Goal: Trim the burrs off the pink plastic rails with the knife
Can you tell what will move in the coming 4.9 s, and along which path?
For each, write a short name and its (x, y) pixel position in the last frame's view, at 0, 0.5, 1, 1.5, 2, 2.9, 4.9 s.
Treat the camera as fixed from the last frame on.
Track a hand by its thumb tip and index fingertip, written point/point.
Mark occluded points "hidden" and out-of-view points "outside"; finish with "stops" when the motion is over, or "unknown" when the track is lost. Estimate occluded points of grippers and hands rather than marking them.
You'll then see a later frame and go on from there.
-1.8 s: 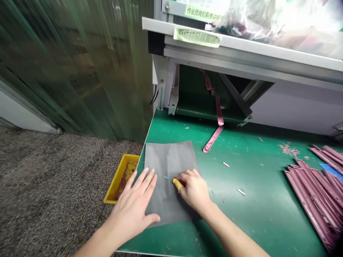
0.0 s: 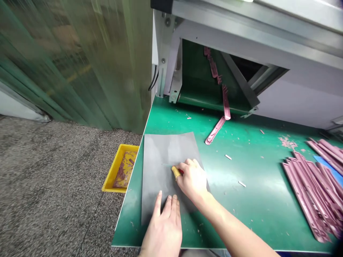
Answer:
gray sandpaper sheet: (168, 173) (168, 173) (168, 173) (168, 173) (168, 173) (168, 173) (182, 168)
red-handled trimming knife: (178, 170) (184, 195) (175, 165) (184, 197) (175, 162) (185, 185) hidden
left hand: (184, 222)/(180, 203) (184, 221)/(180, 203) (184, 221)/(180, 204) (185, 223)/(181, 204) (185, 224)/(180, 205) (184, 226)/(181, 205) (153, 181)/(152, 194)
right hand: (181, 180)/(181, 184) (181, 182)/(182, 188) (180, 174)/(180, 178) (182, 185)/(182, 189) (179, 172)/(181, 176) (180, 177)/(182, 181) unknown

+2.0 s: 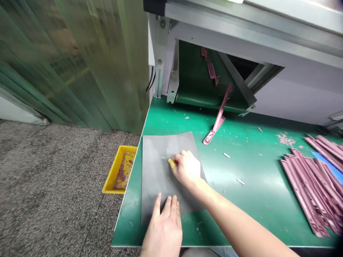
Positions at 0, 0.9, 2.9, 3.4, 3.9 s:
gray sandpaper sheet: (166, 175) (166, 175) (181, 167) (83, 191) outside
red-handled trimming knife: (174, 161) (183, 184) hidden hidden hidden
left hand: (184, 223)/(180, 205) (183, 225)/(180, 204) (151, 181)/(151, 194) outside outside

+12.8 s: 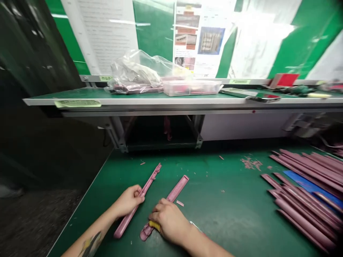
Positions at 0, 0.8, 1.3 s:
pink plastic rail: (166, 206) outside (81, 236)
pink plastic rail: (138, 201) outside outside
left hand: (147, 194)/(145, 193) outside/(118, 241) unknown
right hand: (149, 222)/(150, 222) outside (85, 232)/(88, 250)

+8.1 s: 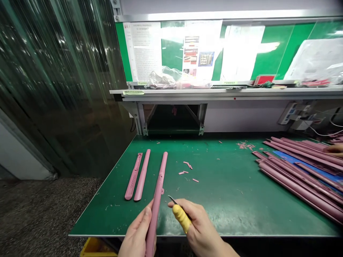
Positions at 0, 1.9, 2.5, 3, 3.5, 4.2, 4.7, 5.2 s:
red-handled trimming knife: (177, 205) (186, 178) (179, 184) (173, 199) (174, 202) (177, 207) (175, 214) (182, 240)
pink plastic rail: (154, 218) (166, 213) (160, 220) (159, 230) (142, 221) (157, 241) (156, 243) (137, 217)
left hand: (153, 207)/(158, 202) (167, 195)/(170, 187) (167, 202)/(164, 194) (167, 202)/(168, 191) (149, 172)/(150, 168) (156, 226)/(162, 210) (155, 236)/(160, 219) (127, 181)/(135, 170)
right hand: (174, 208)/(168, 206) (185, 180)/(182, 174) (168, 199)/(173, 188) (164, 206)/(175, 208) unknown

